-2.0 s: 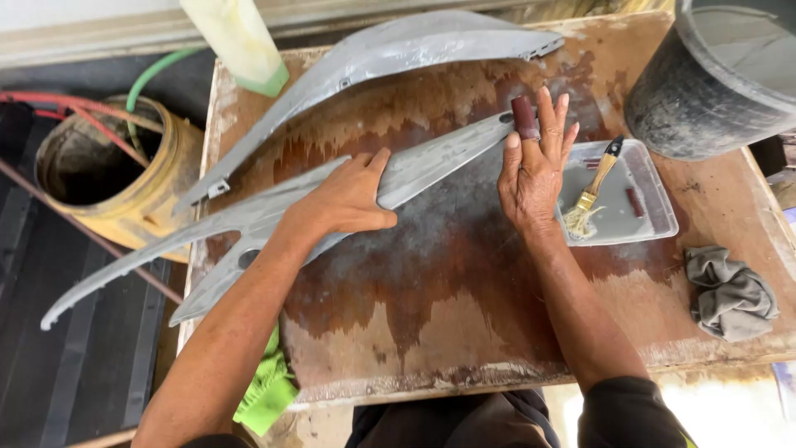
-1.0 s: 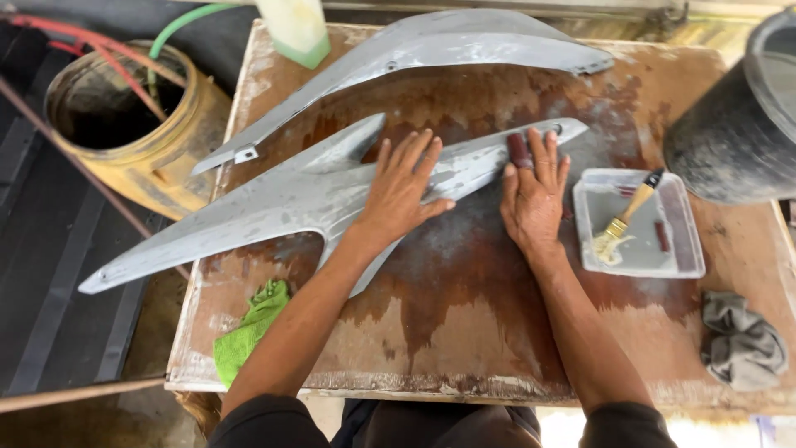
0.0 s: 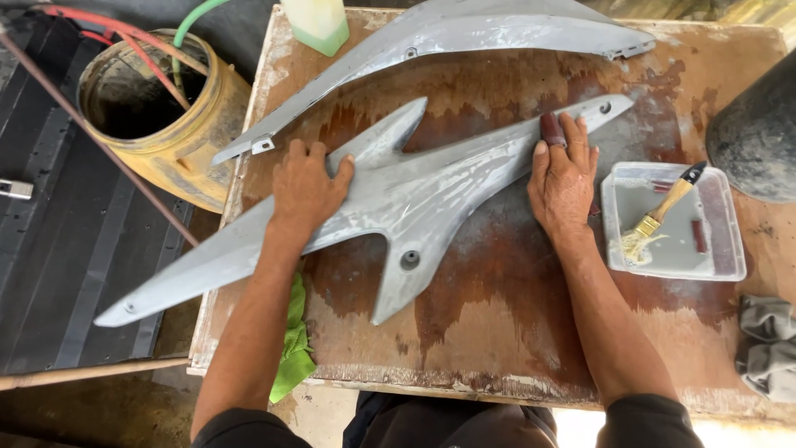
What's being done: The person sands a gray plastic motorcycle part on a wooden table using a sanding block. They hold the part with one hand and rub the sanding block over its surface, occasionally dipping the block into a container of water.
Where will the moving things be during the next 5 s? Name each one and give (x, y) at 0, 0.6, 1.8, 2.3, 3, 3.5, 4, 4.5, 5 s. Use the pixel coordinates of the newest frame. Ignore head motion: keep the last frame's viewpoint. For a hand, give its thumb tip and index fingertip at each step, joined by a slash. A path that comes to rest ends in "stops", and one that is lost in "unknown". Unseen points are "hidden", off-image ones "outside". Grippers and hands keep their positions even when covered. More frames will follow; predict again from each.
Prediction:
gray forked motorcycle fairing panel: (379, 197) (410, 199) (396, 213) stops
maroon sandpaper roll: (552, 129) (525, 140) (452, 157) (473, 152) (478, 151) (449, 202) (466, 189) (472, 189) (446, 236)
left hand: (350, 162)/(325, 157) (403, 167)/(378, 144) (396, 167)/(384, 139) (413, 177)/(421, 162) stops
right hand: (541, 145)/(543, 138) (512, 156)/(514, 158) (447, 174)/(446, 165) (463, 167)/(466, 167) (470, 169)/(469, 153) (438, 229)/(438, 190) (457, 213)/(457, 178) (461, 217)/(462, 179) (443, 267)/(435, 225)

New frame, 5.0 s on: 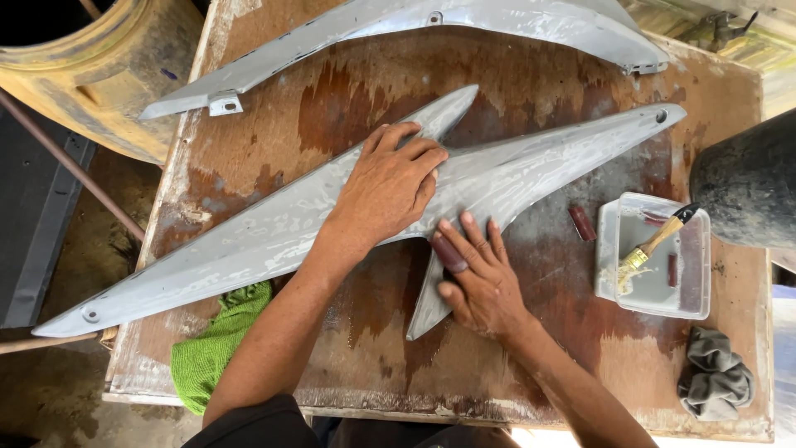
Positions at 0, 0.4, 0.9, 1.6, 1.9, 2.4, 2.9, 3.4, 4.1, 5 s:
gray forked motorcycle fairing panel: (391, 204) (386, 203) (387, 201) (386, 202) (381, 198) (387, 208) (371, 173) stops
maroon sandpaper roll: (448, 251) (473, 234) (490, 218) (496, 207) (496, 199) (589, 232) (649, 252) (666, 255) hidden (714, 265)
left hand: (429, 173)/(439, 161) (431, 176)/(442, 162) (445, 192)/(445, 161) (441, 189)/(446, 163) (444, 193)/(461, 165) (475, 222)/(482, 181) (635, 288)/(652, 253) (599, 269)/(605, 246) (602, 263)/(611, 251) (601, 246)/(621, 223)
right hand: (441, 287)/(435, 235) (460, 264)/(460, 210) (471, 248)/(479, 197) (482, 235)/(486, 190) (477, 228)/(488, 182) (560, 253)/(573, 225) (636, 268)/(639, 263) (643, 273)/(651, 270) (642, 279)/(646, 289) (689, 268)/(695, 275)

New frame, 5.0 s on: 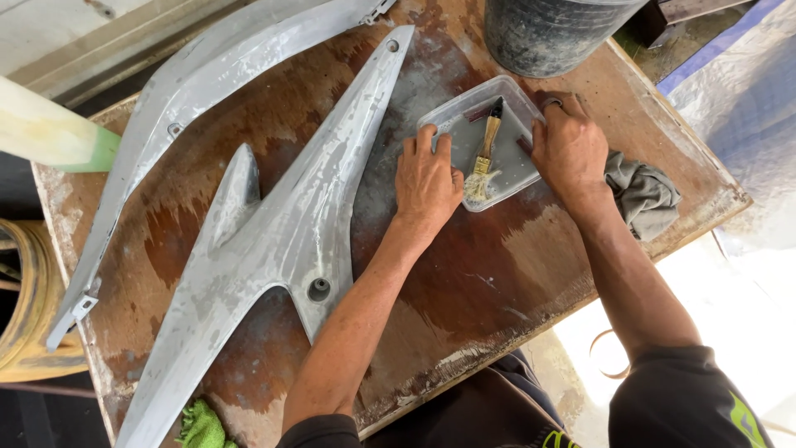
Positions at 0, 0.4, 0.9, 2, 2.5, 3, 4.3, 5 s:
gray forked motorcycle fairing panel: (259, 251) (259, 251) (259, 251) (265, 265) (264, 265) (260, 265) (261, 267) (268, 267)
maroon sandpaper roll: (551, 105) (449, 137) (445, 130) (319, 201) (292, 242) (279, 234) (290, 201) (316, 228)
left hand: (448, 169)/(446, 139) (448, 171)/(435, 145) (446, 174)/(430, 145) (252, 217)/(248, 196) (244, 218)/(244, 195) (209, 215)/(224, 197) (214, 219)/(227, 203) (252, 222)/(252, 200)
right hand: (534, 124)/(546, 125) (452, 160)/(462, 152) (445, 145)/(445, 138) (315, 236)/(311, 191) (300, 284)/(275, 237) (286, 273)/(265, 231) (285, 220)/(296, 218) (326, 265)/(304, 222)

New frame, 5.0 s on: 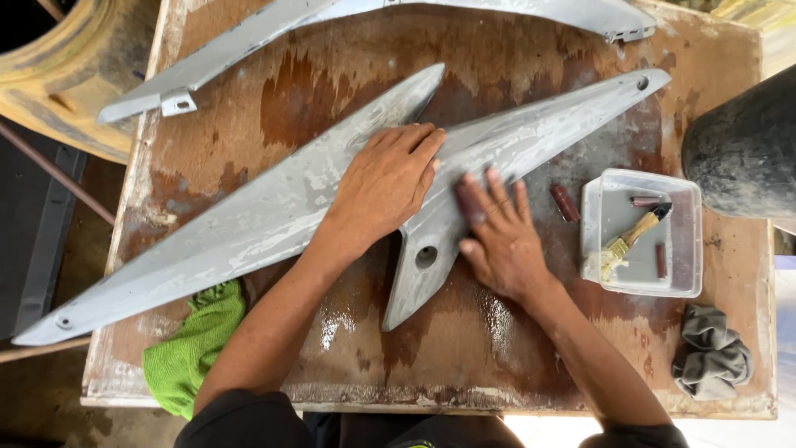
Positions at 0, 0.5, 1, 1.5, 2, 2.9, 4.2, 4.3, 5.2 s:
gray forked motorcycle fairing panel: (363, 193) (368, 187) (379, 181) (386, 181) (391, 180) (393, 181) (390, 183) stops
maroon sandpaper roll: (470, 203) (457, 222) (511, 165) (541, 143) (512, 153) (511, 155) (493, 160) (525, 143) (469, 176)
left hand: (431, 160)/(440, 137) (436, 158)/(445, 131) (440, 157)/(449, 130) (445, 158)/(453, 130) (444, 156)/(451, 130) (443, 156)/(451, 129) (439, 158)/(445, 131) (439, 158)/(445, 130) (431, 134)/(449, 123)
right hand: (458, 243)/(459, 187) (440, 269)/(444, 207) (486, 198)/(506, 149) (509, 172)/(538, 124) (485, 189)/(504, 138) (486, 189)/(505, 140) (473, 193)/(483, 145) (501, 172)/(520, 129) (450, 212)/(458, 163)

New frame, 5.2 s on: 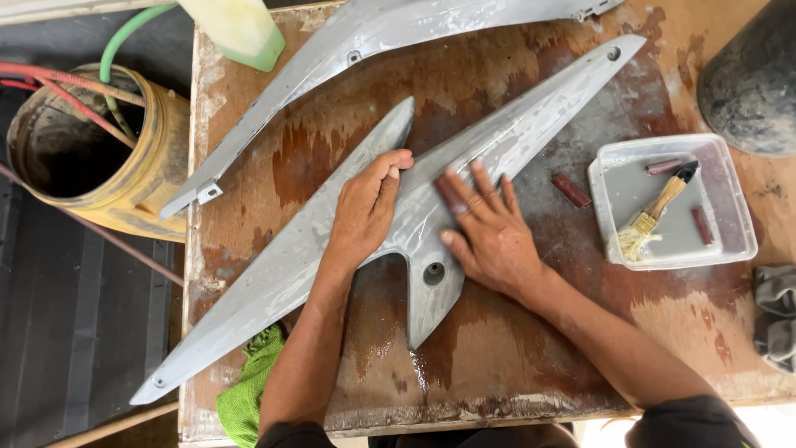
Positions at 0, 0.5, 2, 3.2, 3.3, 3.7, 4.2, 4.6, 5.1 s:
maroon sandpaper roll: (451, 194) (425, 218) (431, 239) (461, 229) (447, 251) (455, 232) (488, 183) (488, 170) (490, 164)
left hand: (394, 169)/(412, 154) (395, 167)/(411, 156) (395, 172)/(407, 161) (399, 175)/(409, 157) (399, 175)/(409, 158) (405, 178)/(409, 157) (413, 183)/(416, 158) stops
right hand: (441, 232)/(439, 184) (421, 262)/(411, 211) (429, 278)/(416, 228) (450, 269)/(449, 215) (442, 298)/(432, 239) (447, 275)/(442, 220) (470, 224)/(480, 169) (471, 211)/(478, 157) (471, 205)/(480, 150)

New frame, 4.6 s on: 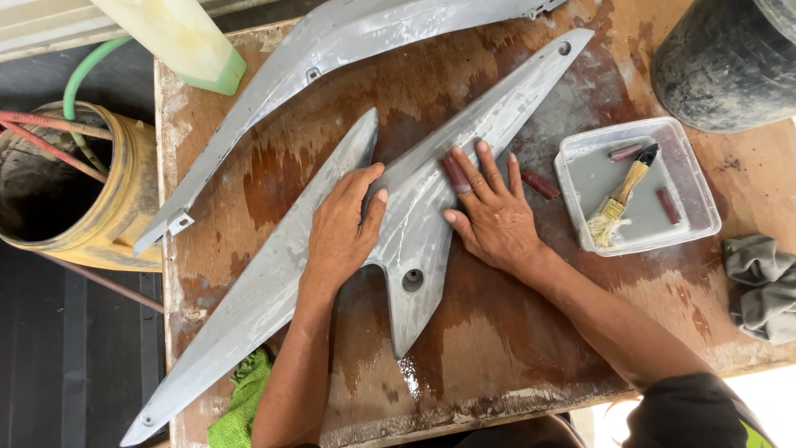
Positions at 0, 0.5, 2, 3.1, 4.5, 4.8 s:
maroon sandpaper roll: (456, 173) (457, 167) (478, 166) (510, 137) (482, 153) (482, 151)
right hand: (444, 215)/(445, 161) (443, 208)/(447, 154) (457, 209)/(471, 153) (482, 174)/(505, 125) (462, 192)/(475, 141) (461, 186)/(475, 135)

